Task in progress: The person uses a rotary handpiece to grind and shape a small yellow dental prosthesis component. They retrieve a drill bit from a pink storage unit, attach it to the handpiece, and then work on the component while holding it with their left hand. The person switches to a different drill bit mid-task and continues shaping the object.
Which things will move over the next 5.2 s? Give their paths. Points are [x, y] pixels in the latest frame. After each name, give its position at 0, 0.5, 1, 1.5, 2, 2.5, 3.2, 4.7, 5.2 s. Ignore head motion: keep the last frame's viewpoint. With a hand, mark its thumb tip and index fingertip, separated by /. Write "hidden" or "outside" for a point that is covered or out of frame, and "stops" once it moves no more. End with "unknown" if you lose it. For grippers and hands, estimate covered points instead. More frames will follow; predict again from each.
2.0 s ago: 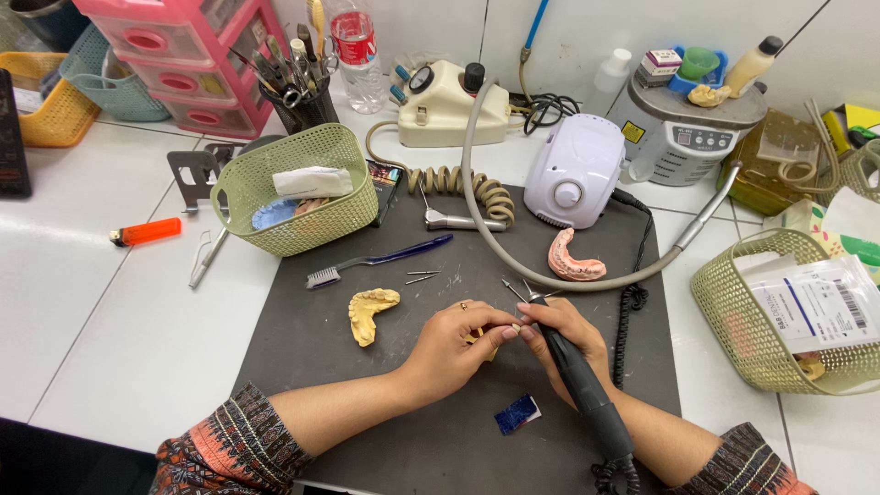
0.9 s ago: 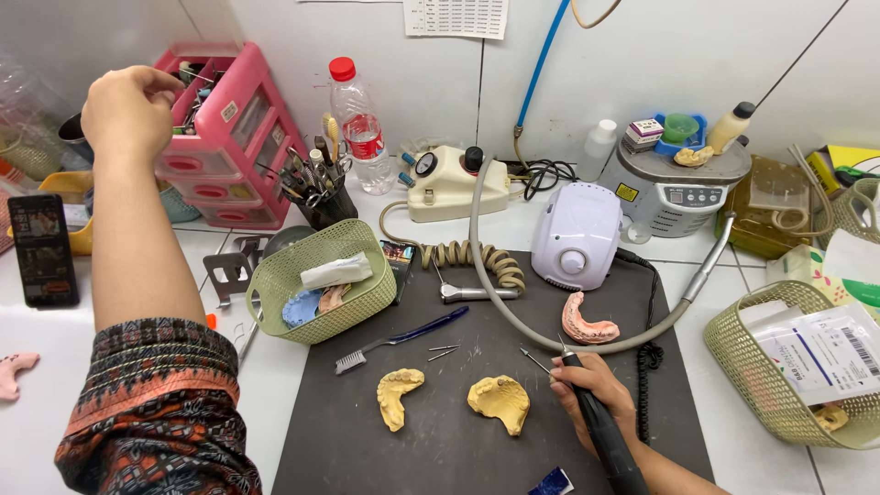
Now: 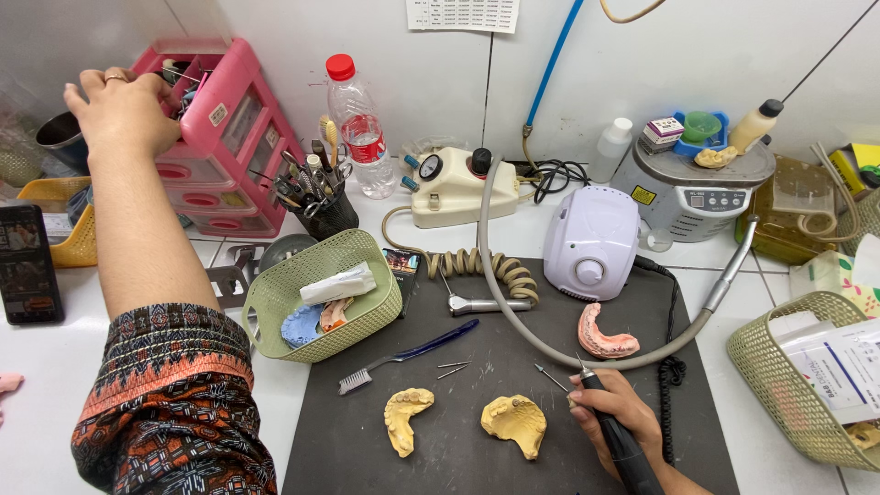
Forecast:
black rotary handpiece: [617, 440] [617, 436] [616, 435] [616, 437] [616, 437] [616, 434] [620, 444] [627, 456] [615, 429]
flat metal tool: hidden hidden hidden hidden hidden [148, 82] [248, 99] [379, 223] [144, 82]
left hand: [172, 132]/[166, 103] [182, 136]/[169, 116] [155, 112]/[146, 112] [160, 109]/[158, 111] [156, 112]/[154, 116] [145, 102]/[143, 98] [248, 120]/[265, 117] [372, 244]/[391, 241] [154, 100]/[161, 112]

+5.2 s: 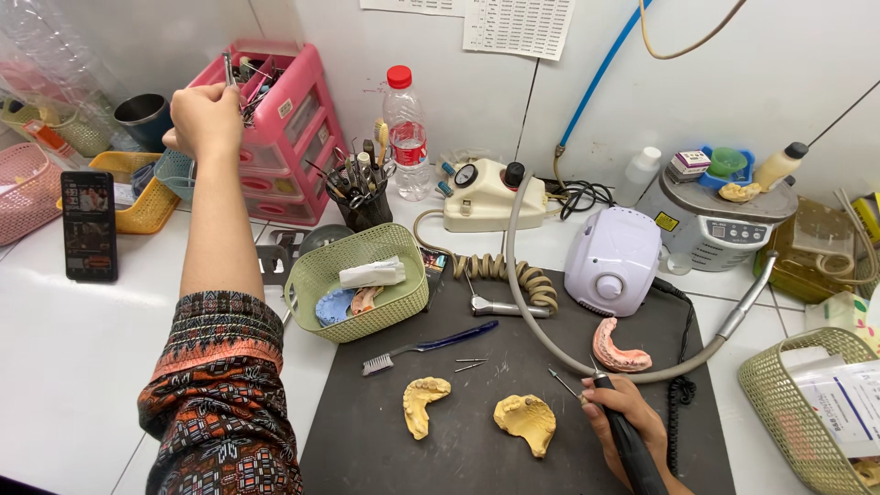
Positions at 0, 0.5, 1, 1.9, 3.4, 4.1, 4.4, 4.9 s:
black rotary handpiece: [627, 440] [624, 433] [622, 437] [584, 422] [570, 407] stops
thin pink stick: hidden hidden hidden hidden [224, 66] [234, 67] [271, 86] [267, 86]
left hand: [234, 88]/[238, 99] [257, 98]/[249, 90] [238, 108]/[243, 92] [236, 116]/[244, 106] [252, 87]/[254, 86] [258, 97]/[243, 90] [258, 80]/[243, 65] [257, 97]/[252, 89]
right hand: [585, 407]/[590, 393] [583, 402]/[587, 389] [582, 407]/[586, 392] [515, 392]/[517, 377] [511, 373]/[510, 362] stops

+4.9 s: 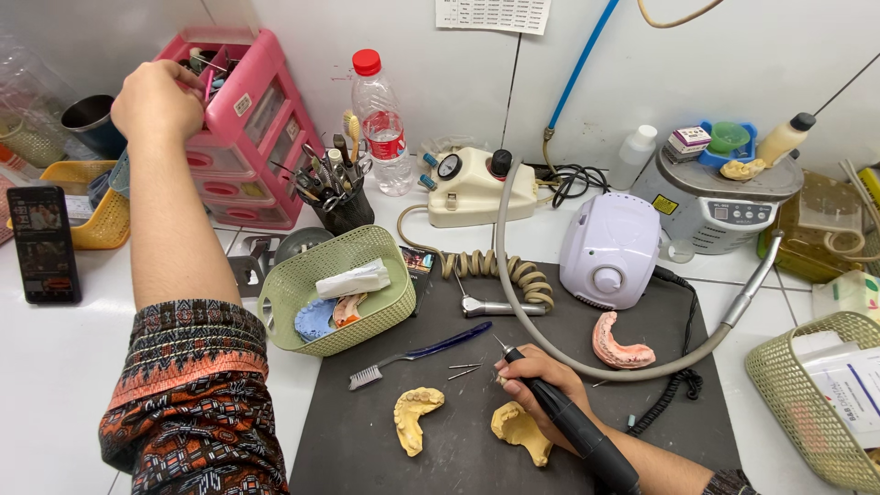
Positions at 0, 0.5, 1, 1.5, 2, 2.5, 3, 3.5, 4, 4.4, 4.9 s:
black rotary handpiece: [569, 419] [567, 418] [570, 417] [571, 417] [570, 416] [570, 416] [578, 435] outside outside outside outside
small dental crown: [500, 378] [501, 378] [499, 378] [501, 377] [501, 376] [499, 377] [529, 413] [566, 457] [547, 468] [534, 476] [536, 486]
thin metal drill bit: hidden hidden hidden [191, 78] [172, 75] [174, 79] hidden hidden hidden hidden hidden
left hand: [202, 97]/[197, 88] [196, 108]/[179, 50] [190, 108]/[166, 34] [200, 99]/[158, 58] [185, 90]/[145, 52] [188, 89]/[174, 66] [192, 99]/[185, 80] [552, 480]/[549, 429] [537, 474]/[540, 421] [524, 480]/[528, 428] [524, 490]/[533, 440]
right hand: [507, 388]/[505, 377] [507, 387]/[504, 376] [506, 388]/[504, 377] [507, 388]/[505, 376] [508, 386]/[506, 375] [507, 388]/[505, 377] [511, 390]/[509, 383] [573, 466]/[576, 457] [568, 491]/[570, 466] outside outside

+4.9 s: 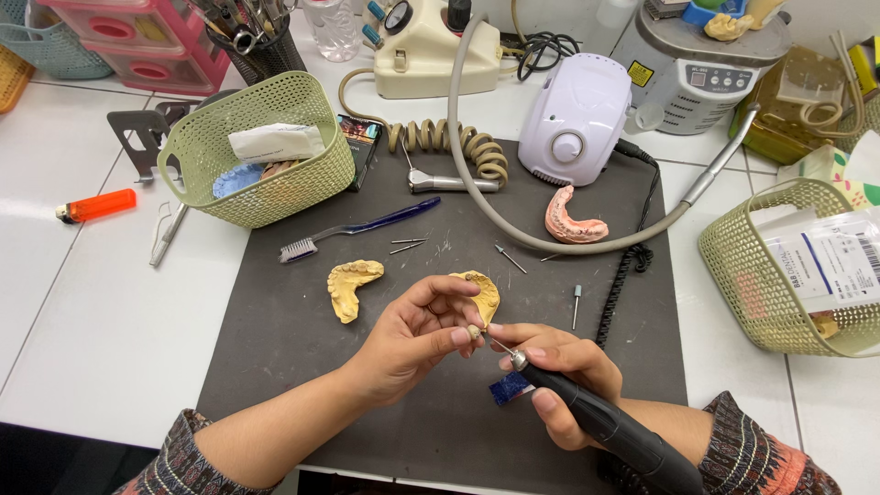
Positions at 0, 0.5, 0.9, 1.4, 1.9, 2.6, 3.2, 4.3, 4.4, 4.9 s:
black rotary handpiece: [609, 426] [609, 426] [609, 423] [603, 422] [599, 420] [604, 414] [592, 408] [614, 422] stops
small dental crown: [473, 333] [477, 337] [479, 333] [480, 330] [480, 328] [479, 325] [477, 308] [484, 343] stops
left hand: [461, 335]/[474, 292] [462, 337]/[470, 293] [466, 334]/[474, 304] [467, 330]/[470, 301] [468, 329]/[469, 305] [466, 322]/[468, 308] [462, 315]/[473, 302] [468, 345]/[485, 331] stops
right hand: [540, 386]/[537, 352] [540, 390]/[531, 355] [536, 384]/[531, 353] [528, 379]/[525, 349] [524, 376]/[521, 346] [528, 372]/[524, 342] [518, 364]/[517, 334] [540, 389]/[530, 356] stops

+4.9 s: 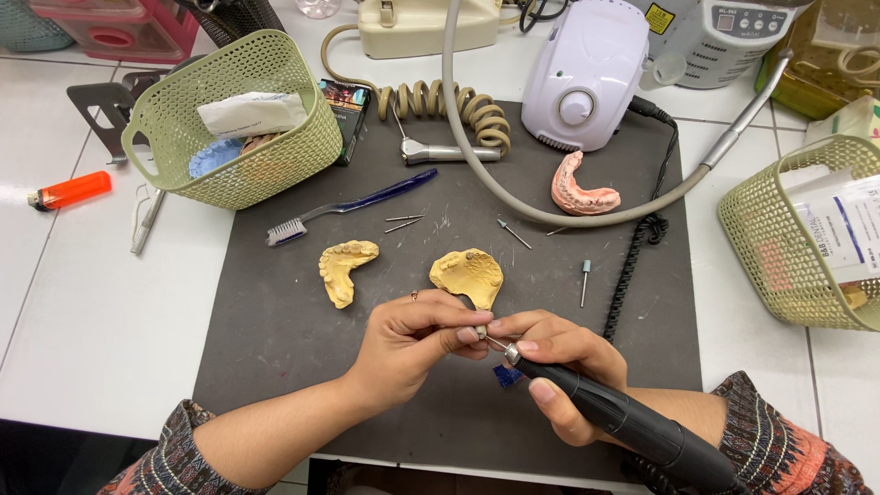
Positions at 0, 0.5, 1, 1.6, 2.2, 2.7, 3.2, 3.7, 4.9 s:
black rotary handpiece: [622, 418] [621, 417] [625, 416] [624, 413] [625, 417] [621, 415] [704, 444] hidden outside
small dental crown: [481, 331] [482, 331] [481, 330] [482, 328] [482, 329] [480, 329] [466, 302] [467, 301] hidden
left hand: [466, 334]/[484, 319] [466, 333]/[483, 320] [466, 330]/[483, 318] [469, 330]/[484, 318] [468, 331]/[485, 319] [467, 329]/[485, 317] [456, 305]/[472, 292] [456, 300]/[469, 290] unknown
right hand: [541, 382]/[528, 348] [540, 379]/[528, 348] [538, 378]/[527, 347] [547, 372]/[532, 344] [542, 374]/[528, 347] [539, 372]/[527, 344] [678, 433]/[655, 369] outside outside/[869, 300]

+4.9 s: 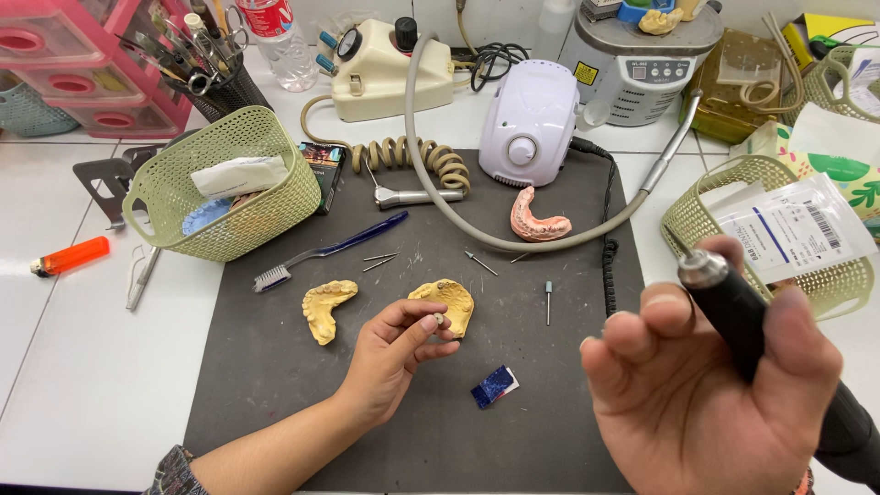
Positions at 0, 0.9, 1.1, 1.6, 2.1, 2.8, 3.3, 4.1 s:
black rotary handpiece: [777, 355] [816, 394] [825, 404] [557, 401] [553, 407] stops
right hand: [811, 314]/[720, 266] outside/[832, 452] [863, 424]/[812, 386] [493, 368]/[486, 334] [489, 377]/[483, 346] [487, 382]/[484, 351] stops

